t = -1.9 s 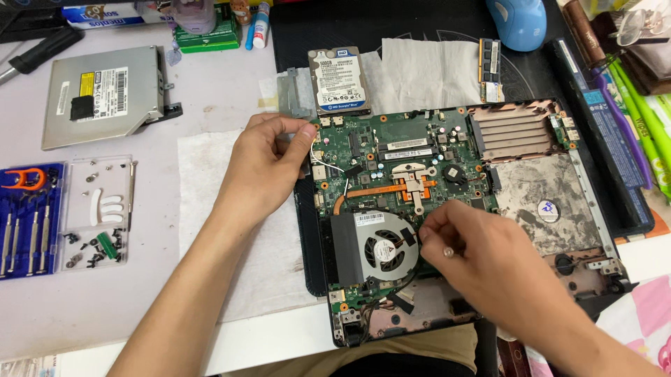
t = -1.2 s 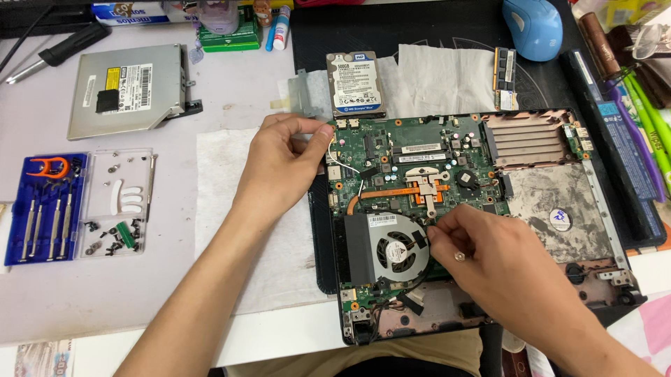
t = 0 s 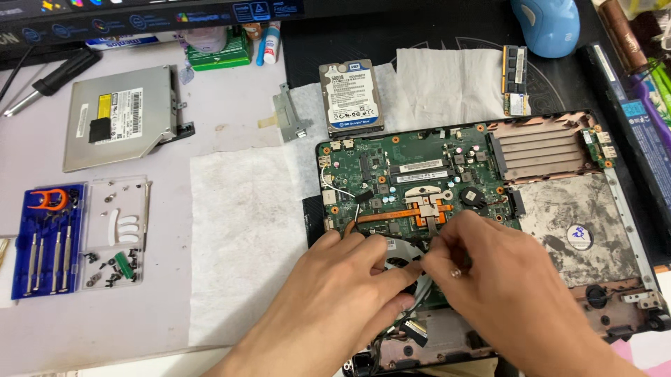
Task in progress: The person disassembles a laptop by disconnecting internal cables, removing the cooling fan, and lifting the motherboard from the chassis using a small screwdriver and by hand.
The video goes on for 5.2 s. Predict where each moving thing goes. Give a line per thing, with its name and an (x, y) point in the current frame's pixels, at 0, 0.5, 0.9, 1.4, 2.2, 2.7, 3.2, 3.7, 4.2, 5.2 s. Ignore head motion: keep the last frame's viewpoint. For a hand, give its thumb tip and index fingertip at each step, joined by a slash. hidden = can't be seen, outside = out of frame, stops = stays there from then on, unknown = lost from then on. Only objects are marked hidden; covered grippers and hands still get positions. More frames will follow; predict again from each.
green motherboard with cooling fan: (417, 225) (417, 225) (417, 225) (417, 225) (417, 225) (417, 225) (417, 225) (402, 223) (400, 224) (390, 230)
thin black antenna cable with white tip: (425, 256) (416, 231) (418, 234) (420, 229) (393, 255) (372, 251) (402, 237) (412, 247) stops
left hand: (411, 298)/(405, 287) (409, 301)/(405, 284) (408, 299)/(406, 288) (409, 301)/(408, 282) (294, 271)/(293, 269) (280, 307)/(320, 299) outside/(339, 345) outside/(343, 364) outside/(325, 345) outside/(339, 344)
right hand: (434, 256)/(447, 261) (429, 248)/(425, 240) (431, 242)/(420, 229) (433, 235)/(434, 242) (403, 263)/(410, 273) (373, 289)/(366, 268) (420, 314)/(413, 265) (375, 345)/(331, 290) (369, 318)/(331, 258) (365, 333)/(340, 254)

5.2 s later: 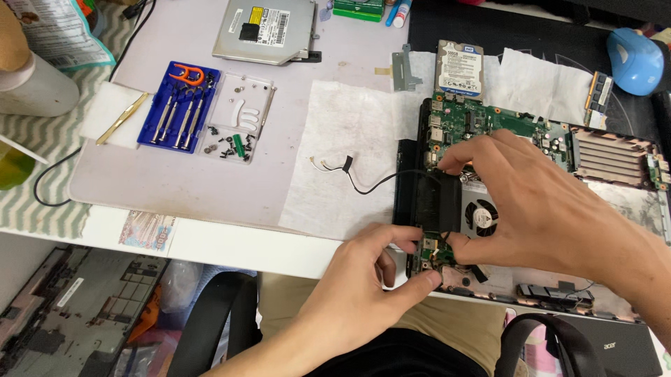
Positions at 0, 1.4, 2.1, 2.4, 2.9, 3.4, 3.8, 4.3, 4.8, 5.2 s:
left hand: (432, 276)/(426, 244) (416, 239)/(408, 241) (416, 238)/(422, 249) (426, 243)/(427, 254) (420, 239)/(435, 247) (401, 242)/(413, 237) (395, 244)/(405, 234) (411, 246)/(426, 239) (419, 238)/(430, 237) (447, 236)/(447, 250)
right hand: (450, 242)/(449, 171) (599, 221)/(598, 248) (597, 224)/(587, 225) (599, 221)/(592, 228) (596, 224)/(589, 226) (595, 208)/(583, 227) (588, 206)/(583, 227) (587, 207)/(584, 229) stops

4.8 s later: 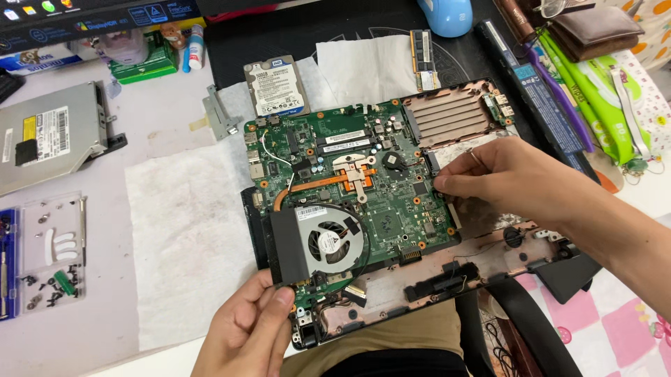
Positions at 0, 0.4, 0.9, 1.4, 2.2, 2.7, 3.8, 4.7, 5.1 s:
left hand: (289, 289)/(307, 277) (296, 290)/(306, 301) (304, 285)/(314, 280) (309, 294)/(318, 268) (315, 300)/(319, 279) (300, 304)/(313, 301) (320, 301)/(322, 284) (305, 301)/(311, 280) (302, 302)/(310, 278)
right hand: (433, 183)/(443, 203) (437, 185)/(443, 205) (435, 181)/(439, 189) (437, 188)/(436, 193) (400, 112)/(401, 101) (353, 98)/(354, 105) (376, 70)/(380, 77) (417, 131)/(418, 137) (421, 130)/(413, 137)

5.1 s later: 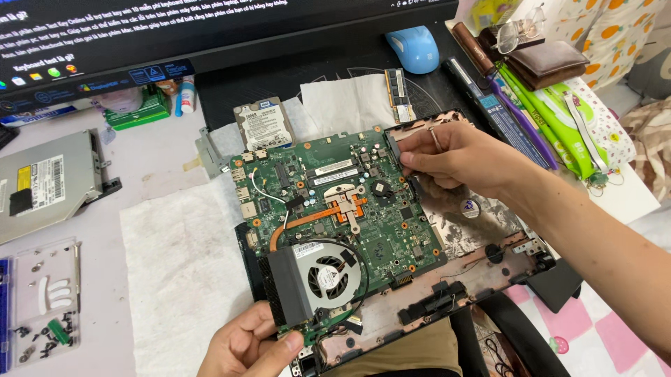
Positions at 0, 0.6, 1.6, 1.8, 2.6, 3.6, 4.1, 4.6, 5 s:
green motherboard with cooling fan: (335, 226) (334, 223) (331, 224) (331, 222) (329, 217) (336, 216) (322, 217) (333, 215) (336, 213)
thin black antenna cable with white tip: (349, 246) (349, 246) (349, 246) (349, 246) (349, 246) (349, 246) (293, 239) (448, 268) (442, 280)
left hand: (301, 335)/(307, 309) (291, 329)/(296, 302) (289, 332)/(300, 303) (288, 331)/(299, 301) (286, 320)/(297, 296) (282, 314)/(287, 309) (287, 313)/(292, 308) (280, 305)/(282, 302) (273, 304)/(284, 278)
right hand: (403, 161)/(396, 168) (404, 161)/(399, 161) (398, 160)/(387, 157) (398, 159)/(389, 155) (406, 162)/(385, 148) (358, 210)/(355, 198) (289, 249)/(285, 244) (450, 264)/(454, 275) (450, 277)/(450, 289)

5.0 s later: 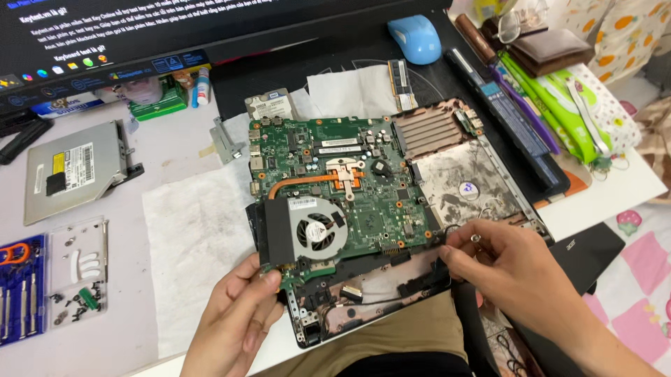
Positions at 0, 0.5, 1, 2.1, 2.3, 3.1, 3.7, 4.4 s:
green motherboard with cooling fan: (339, 192) (335, 199) (339, 204) (339, 202) (341, 201) (357, 185) (349, 197) (334, 201)
left hand: (279, 274)/(290, 253) (287, 287)/(296, 263) (299, 295)/(310, 278) (310, 304)/(317, 293) (306, 302)/(315, 296) (268, 295)/(298, 283) (289, 294)/(299, 277) (291, 305)/(280, 274)
right hand: (447, 252)/(447, 264) (446, 200)/(439, 200) (432, 205)/(419, 194) (432, 227)/(431, 203) (431, 226)/(431, 216) (463, 227)/(461, 201) (456, 230)/(445, 213) (439, 219)/(429, 210)

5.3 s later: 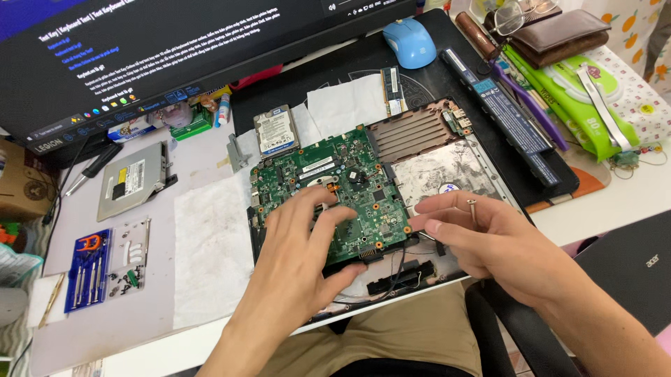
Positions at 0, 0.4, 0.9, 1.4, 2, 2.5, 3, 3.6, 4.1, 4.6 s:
black coin cell battery: (353, 176) (353, 176) (355, 179) (353, 173) (354, 179) (354, 184) (356, 182) (355, 178) (351, 178) (357, 190)
left hand: (363, 266)/(350, 219) (364, 262)/(346, 241) (336, 263)/(322, 245) (310, 238)/(301, 228) (313, 225)/(305, 215) (350, 196)/(348, 173) (346, 177)/(349, 172) (345, 180)/(351, 173) (347, 186)/(354, 170) (352, 182)/(352, 176)
right hand: (432, 225)/(416, 213) (425, 215)/(413, 208) (365, 188)/(362, 177) (363, 169)/(366, 171) (363, 177)/(365, 177) (373, 187)/(371, 182) (375, 187)/(375, 184) (381, 188)/(367, 181) (389, 158)/(368, 156) (380, 173)/(367, 165)

